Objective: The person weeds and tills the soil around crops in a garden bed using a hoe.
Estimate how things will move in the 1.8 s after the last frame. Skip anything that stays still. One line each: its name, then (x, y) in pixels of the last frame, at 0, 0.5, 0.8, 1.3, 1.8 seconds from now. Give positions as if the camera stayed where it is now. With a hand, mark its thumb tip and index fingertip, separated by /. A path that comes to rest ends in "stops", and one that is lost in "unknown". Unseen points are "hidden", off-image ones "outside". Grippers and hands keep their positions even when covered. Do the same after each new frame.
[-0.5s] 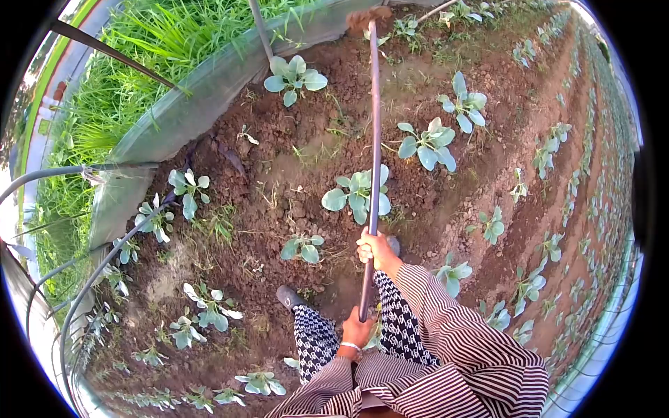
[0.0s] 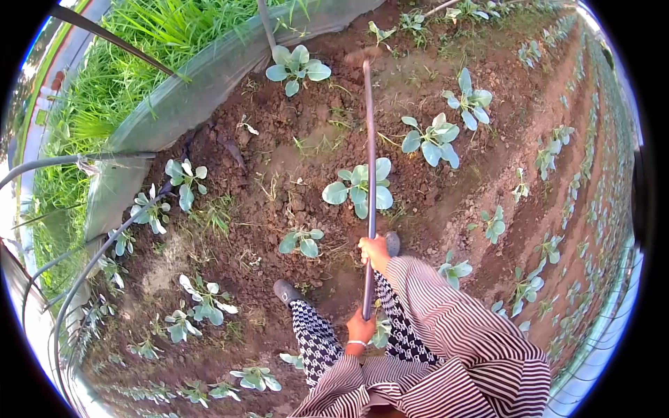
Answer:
long-handled hoe: (372, 180) (362, 120) (375, 155) (397, 159) (469, 129)
left hand: (371, 315)/(365, 311) (376, 240)/(373, 240) (392, 289)/(384, 288) (368, 288)/(359, 285) (455, 178)/(458, 185)
right hand: (360, 240)/(365, 240) (357, 163)/(359, 170) (367, 210)/(370, 207) (481, 267)/(477, 267) (503, 332)/(500, 331)

